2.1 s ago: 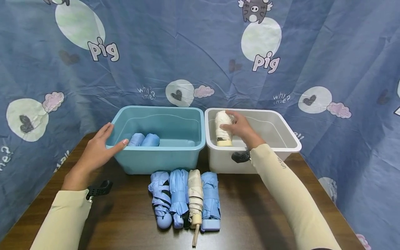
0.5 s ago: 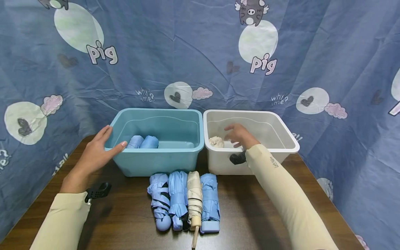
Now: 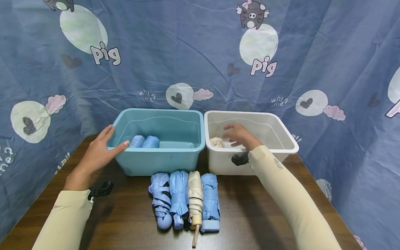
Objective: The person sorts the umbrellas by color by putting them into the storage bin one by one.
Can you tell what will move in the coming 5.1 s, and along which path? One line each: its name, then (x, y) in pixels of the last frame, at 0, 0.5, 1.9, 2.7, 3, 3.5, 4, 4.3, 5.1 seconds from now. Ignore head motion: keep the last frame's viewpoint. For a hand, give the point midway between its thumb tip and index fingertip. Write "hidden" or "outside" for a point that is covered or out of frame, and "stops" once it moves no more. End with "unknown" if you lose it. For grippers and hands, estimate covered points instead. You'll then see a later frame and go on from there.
right hand: (217, 133) (218, 134) (215, 166) (210, 181) (208, 183) (206, 184) (202, 182) (201, 182) (205, 182)

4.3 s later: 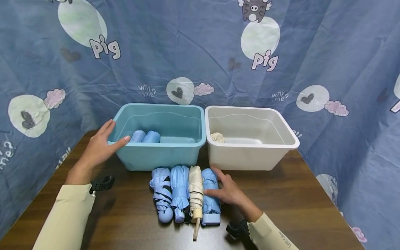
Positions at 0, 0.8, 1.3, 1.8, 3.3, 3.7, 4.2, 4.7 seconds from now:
blue folded umbrella with square handle: (211, 196) (214, 195) (219, 193) (226, 191) (219, 175) (210, 156) (193, 133) (179, 118)
right hand: (202, 177) (206, 177) (211, 175) (218, 172) (212, 152) (204, 134) (187, 115) (175, 103)

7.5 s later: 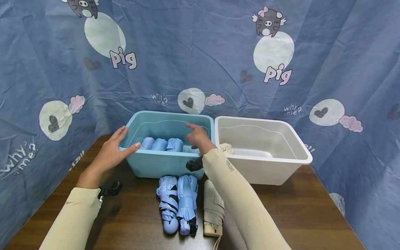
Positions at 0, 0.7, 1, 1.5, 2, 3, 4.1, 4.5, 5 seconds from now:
right hand: (181, 130) (184, 121) (191, 125) (206, 154) (213, 173) (209, 190) (201, 192) (201, 193) (206, 192)

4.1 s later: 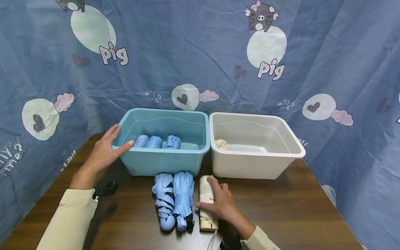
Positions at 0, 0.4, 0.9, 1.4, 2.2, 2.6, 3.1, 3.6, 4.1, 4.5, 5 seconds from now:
cream folded umbrella with wrist strap: (208, 203) (208, 203) (210, 202) (218, 198) (241, 193) (252, 187) (263, 161) (262, 136) (251, 122) (247, 122) (245, 134)
right hand: (196, 189) (197, 190) (201, 189) (210, 184) (230, 179) (241, 171) (254, 146) (255, 123) (247, 112) (243, 114) (239, 128)

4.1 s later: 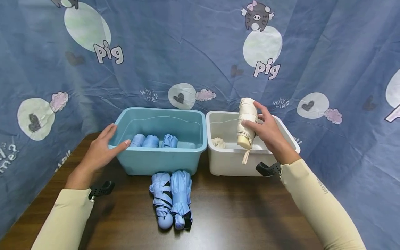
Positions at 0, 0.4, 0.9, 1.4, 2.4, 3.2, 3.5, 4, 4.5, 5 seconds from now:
cream folded umbrella with wrist strap: (247, 123) (242, 122) (241, 134) (239, 137) (246, 147) stops
right hand: (243, 111) (240, 113) (235, 127) (231, 133) (233, 129) (224, 129) (215, 138) (195, 162) (182, 181) (180, 180)

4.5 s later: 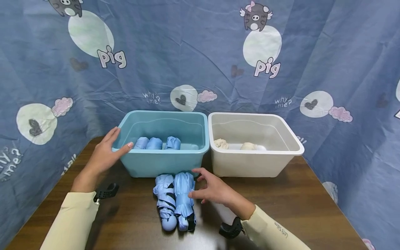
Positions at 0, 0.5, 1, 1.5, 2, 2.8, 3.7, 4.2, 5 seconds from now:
blue folded umbrella with black lining: (184, 201) (184, 201) (184, 201) (184, 201) (185, 201) (196, 199) (203, 188) (202, 169) (195, 127)
right hand: (185, 181) (183, 181) (180, 182) (178, 182) (180, 183) (191, 178) (196, 161) (194, 141) (188, 108)

